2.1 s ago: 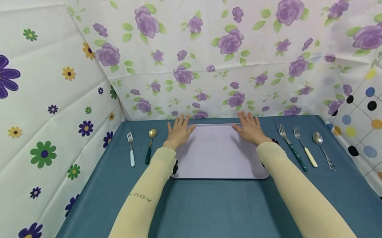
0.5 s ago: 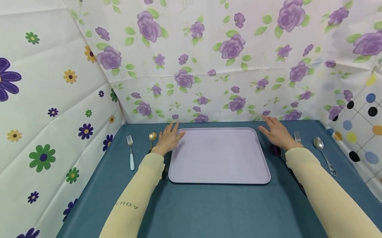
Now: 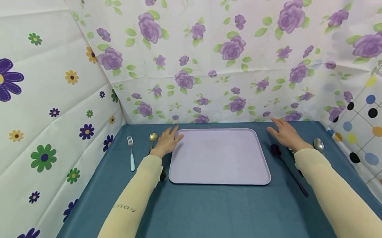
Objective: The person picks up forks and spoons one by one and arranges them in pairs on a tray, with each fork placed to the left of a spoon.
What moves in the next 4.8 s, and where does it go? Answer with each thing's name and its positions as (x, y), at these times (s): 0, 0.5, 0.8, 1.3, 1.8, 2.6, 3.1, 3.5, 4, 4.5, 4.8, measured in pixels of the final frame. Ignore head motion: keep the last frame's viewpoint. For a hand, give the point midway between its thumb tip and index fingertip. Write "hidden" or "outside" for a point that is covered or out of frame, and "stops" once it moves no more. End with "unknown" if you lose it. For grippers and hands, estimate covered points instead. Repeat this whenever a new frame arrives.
left hand: (178, 130) (176, 132) (175, 134) (174, 137) (174, 139) (174, 142) stops
right hand: (264, 123) (270, 125) (274, 127) (278, 132) (279, 135) (283, 143) stops

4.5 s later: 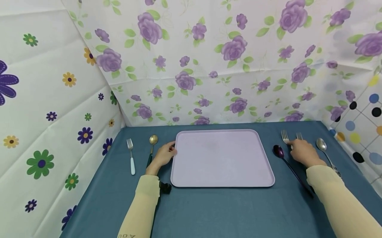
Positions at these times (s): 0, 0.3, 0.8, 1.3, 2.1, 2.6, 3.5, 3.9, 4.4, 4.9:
green-handled fork: (296, 153) (296, 153) (297, 153) (297, 151) (279, 142) (272, 142) (257, 142) (251, 142) (244, 142) (239, 143)
right hand: (285, 144) (287, 146) (287, 146) (287, 142) (272, 135) (264, 135) (249, 135) (243, 136) (236, 136) (231, 136)

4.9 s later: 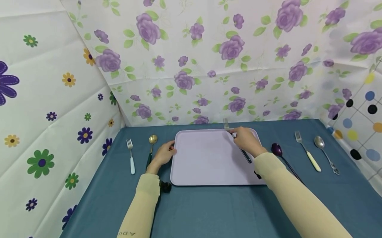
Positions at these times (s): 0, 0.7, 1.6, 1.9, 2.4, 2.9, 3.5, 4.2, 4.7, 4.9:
green-handled fork: (238, 141) (225, 143) (212, 146) (209, 148) (203, 150) (199, 153) (194, 155) (189, 157) (187, 158) (185, 157)
right hand: (230, 135) (218, 136) (206, 140) (202, 142) (197, 144) (193, 145) (189, 148) (185, 153) stops

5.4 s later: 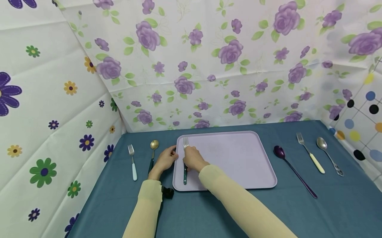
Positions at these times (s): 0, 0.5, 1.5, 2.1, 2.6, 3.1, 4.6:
right hand: (183, 157) (183, 157) (190, 147) (202, 143) (211, 141) (220, 138) (241, 135)

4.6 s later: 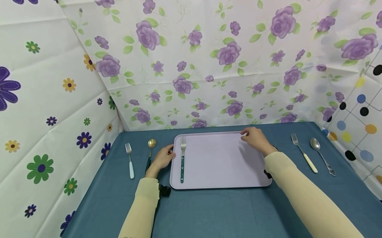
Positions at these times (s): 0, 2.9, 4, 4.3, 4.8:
right hand: (237, 135) (278, 158) (275, 158) (276, 157) (276, 152)

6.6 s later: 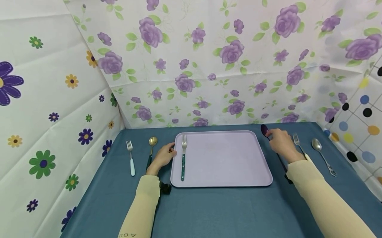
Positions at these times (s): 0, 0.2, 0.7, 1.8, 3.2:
long purple spoon: (277, 153) (275, 153) (266, 151) (250, 152) (235, 154)
right hand: (265, 137) (263, 137) (255, 136) (240, 138) (224, 139)

